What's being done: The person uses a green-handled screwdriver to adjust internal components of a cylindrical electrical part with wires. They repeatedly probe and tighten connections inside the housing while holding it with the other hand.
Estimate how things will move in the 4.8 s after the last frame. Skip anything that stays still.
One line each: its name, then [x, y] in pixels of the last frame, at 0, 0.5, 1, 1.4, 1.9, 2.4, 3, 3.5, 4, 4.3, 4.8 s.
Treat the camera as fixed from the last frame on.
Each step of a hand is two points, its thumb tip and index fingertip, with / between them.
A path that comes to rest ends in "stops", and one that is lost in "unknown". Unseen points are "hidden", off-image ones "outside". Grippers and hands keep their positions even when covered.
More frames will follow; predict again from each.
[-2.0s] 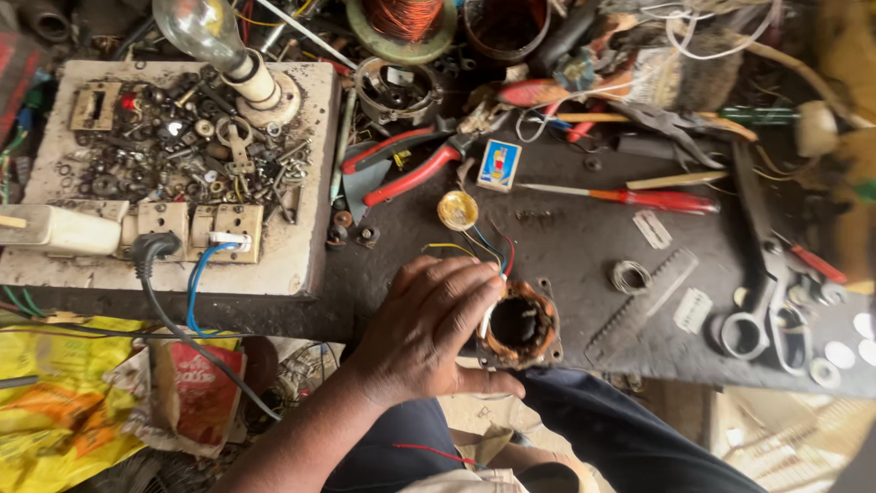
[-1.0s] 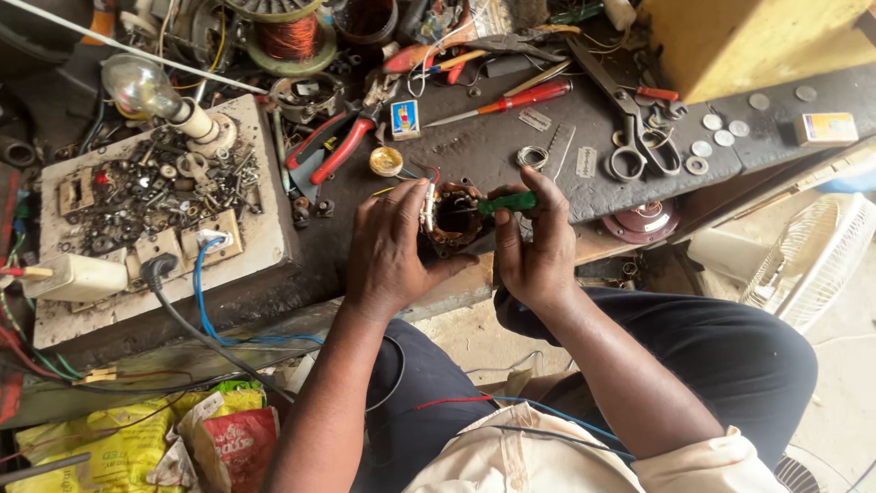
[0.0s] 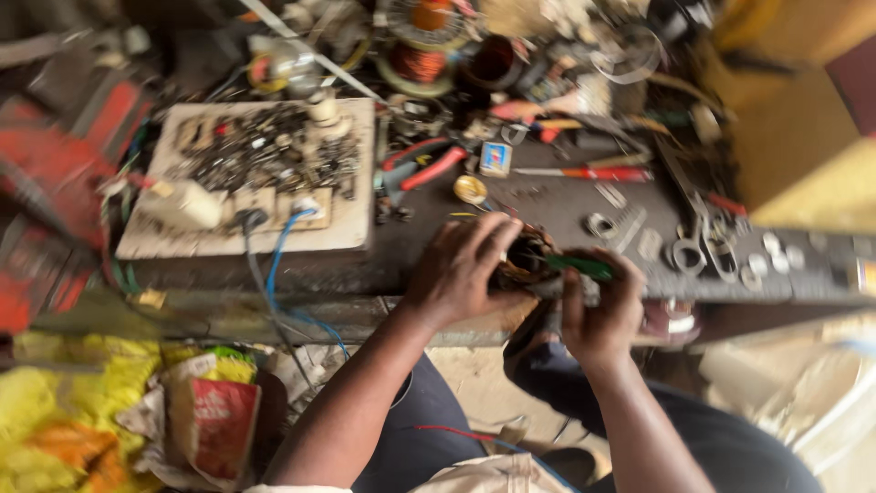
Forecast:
green-handled screwdriver: [561, 262] [562, 264] [569, 258] [575, 256] [581, 253] [580, 253] [582, 254] [579, 252] stops
cylindrical motor stator with wires: [524, 256] [519, 258] [530, 250] [538, 246] stops
right hand: [575, 272]/[605, 254] [578, 272]/[610, 247] [583, 268]/[612, 242] [584, 268]/[615, 244] [590, 258]/[611, 244] [581, 264]/[606, 246] [577, 260]/[598, 251] [575, 260]/[595, 249] [581, 251]/[598, 238] [578, 250]/[599, 241] [576, 256]/[598, 245]

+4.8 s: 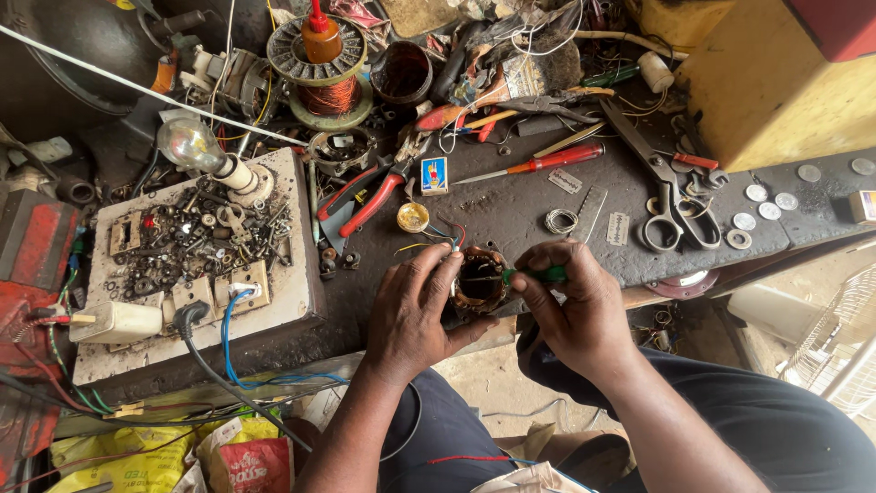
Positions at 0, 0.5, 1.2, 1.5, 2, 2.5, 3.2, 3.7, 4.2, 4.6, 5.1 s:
green-handled screwdriver: [516, 275] [514, 276] [515, 277] [500, 271] [478, 267] [482, 263] stops
cylindrical motor stator with wires: [479, 279] [479, 281] [478, 281] [474, 291] [472, 293] [471, 292] [475, 293] [472, 300] stops
right hand: [517, 281]/[538, 265] [514, 281]/[541, 262] [512, 290]/[540, 252] [500, 288]/[511, 225] [480, 285]/[472, 220] [481, 279]/[477, 214] [494, 275]/[493, 213] [486, 276]/[485, 222] [487, 282]/[490, 215] stops

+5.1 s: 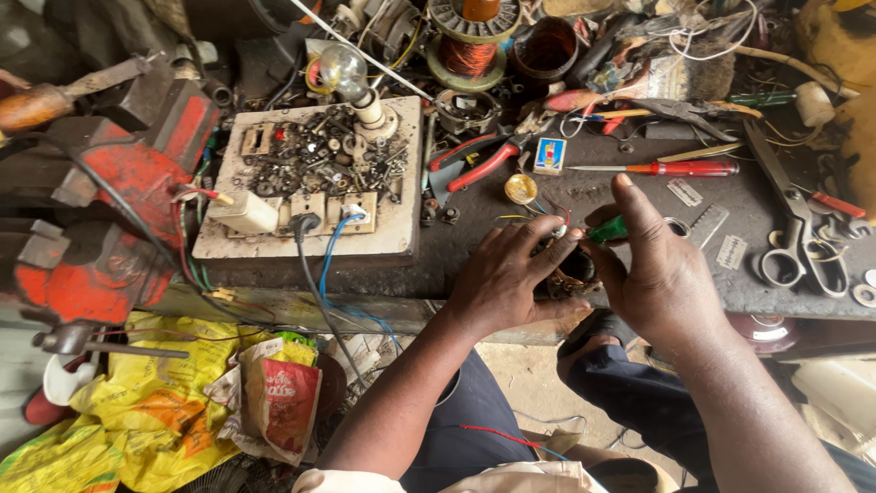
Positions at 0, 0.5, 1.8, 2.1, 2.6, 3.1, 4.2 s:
green-handled screwdriver: [604, 231] [598, 225] [599, 220] [596, 227] [596, 220] [591, 227] [692, 237]
cylindrical motor stator with wires: [571, 264] [567, 268] [580, 261] [579, 261] [574, 267] [567, 275] [605, 283]
left hand: [586, 308]/[579, 226] [582, 309]/[572, 227] [595, 301]/[580, 221] [594, 295]/[580, 224] [591, 304]/[576, 230] [584, 310]/[568, 233] [606, 331]/[584, 228]
right hand: [593, 254]/[626, 179] [591, 249]/[617, 165] [591, 233]/[627, 169] [586, 240]/[622, 167] [584, 235]/[619, 161] [581, 238]/[612, 173] [714, 239]/[729, 212]

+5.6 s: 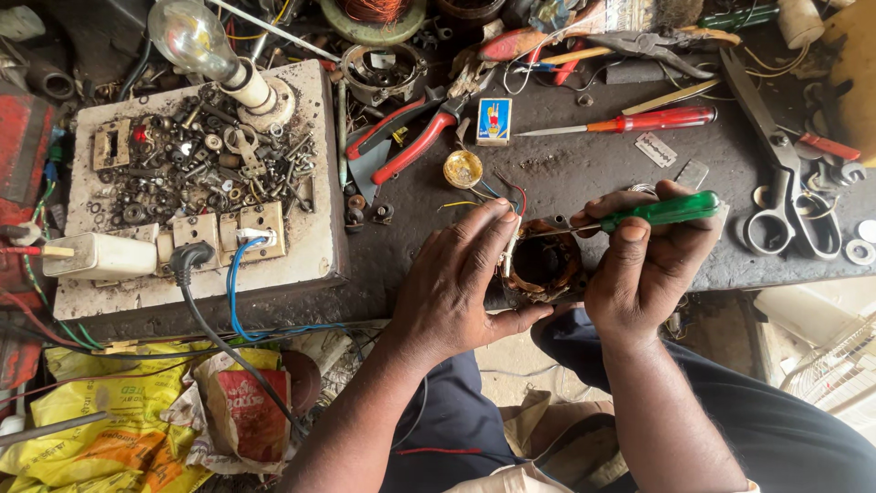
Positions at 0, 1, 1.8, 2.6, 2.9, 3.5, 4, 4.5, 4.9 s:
green-handled screwdriver: [624, 219] [606, 216] [613, 223] [643, 271] [633, 261] [635, 263] [649, 278] [658, 272] [652, 211]
cylindrical motor stator with wires: [541, 260] [544, 256] [544, 259] [528, 268] [523, 267] [521, 269] [521, 268] [524, 273] [520, 279]
left hand: [543, 312]/[507, 210] [546, 311]/[510, 207] [545, 312]/[508, 207] [539, 326]/[505, 219] [535, 327]/[502, 220] [531, 330]/[501, 223] [534, 327]/[502, 223] [535, 337]/[505, 230] [529, 332]/[495, 230]
right hand: [633, 223]/[661, 199] [605, 224]/[639, 185] [619, 229]/[655, 194] [634, 260]/[700, 243] [624, 251]/[686, 235] [613, 267]/[685, 231] [618, 272]/[687, 254] [631, 276]/[678, 260] [668, 227]/[671, 220]

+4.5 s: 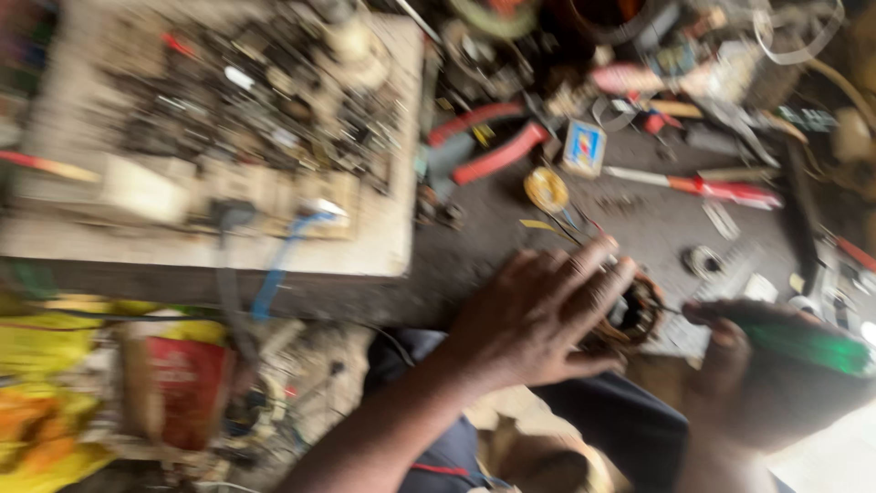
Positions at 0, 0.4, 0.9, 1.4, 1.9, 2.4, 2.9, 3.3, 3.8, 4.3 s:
green-handled screwdriver: [756, 333] [759, 271] [720, 267] [713, 274] [737, 285] [700, 287] [703, 294] [701, 294] [704, 288] [712, 291]
cylindrical motor stator with wires: [627, 307] [626, 314] [645, 320] [644, 310] [641, 305] [643, 300] [639, 293] stops
left hand: [615, 373]/[623, 259] [613, 368]/[620, 259] [629, 365]/[637, 258] [625, 353]/[642, 252] [618, 349]/[641, 245] [619, 344]/[647, 238] [618, 337]/[648, 236] stops
right hand: [728, 331]/[777, 325] [773, 291]/[775, 284] [738, 268]/[741, 257] [734, 281]/[738, 252] [737, 287]/[757, 260] [690, 297]/[719, 271] [694, 307]/[717, 277] [689, 309]/[713, 279] [695, 303]/[716, 272] [699, 307]/[722, 273]

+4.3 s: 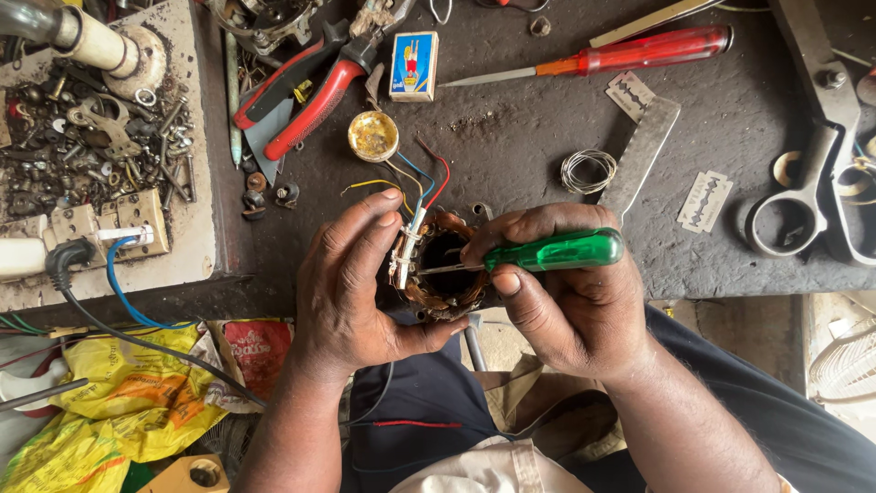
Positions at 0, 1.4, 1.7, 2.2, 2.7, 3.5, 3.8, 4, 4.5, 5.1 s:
green-handled screwdriver: [515, 257] [549, 279] [554, 279] [523, 350] [503, 353] [568, 325] [606, 246] [624, 230] [637, 195] [681, 189]
cylindrical motor stator with wires: [443, 266] [444, 281] [446, 276] [441, 251] [447, 254] [454, 271] [454, 293] [458, 312] [471, 330] [462, 320]
left hand: [465, 315]/[387, 213] [462, 335]/[387, 228] [463, 335]/[391, 228] [422, 277]/[385, 225] [415, 266]/[394, 230] [466, 333]/[402, 234] [472, 347]/[404, 240] [476, 356]/[400, 254] [484, 366]/[407, 273] [487, 366]/[402, 255]
right hand: [504, 280]/[523, 231] [541, 282]/[594, 264] [547, 290]/[601, 265] [576, 346]/[553, 344] [562, 355]/[553, 341] [562, 329]/[557, 296] [622, 262]/[636, 232] [640, 237]/[655, 204] [664, 198]/[676, 157] [717, 184]/[702, 163]

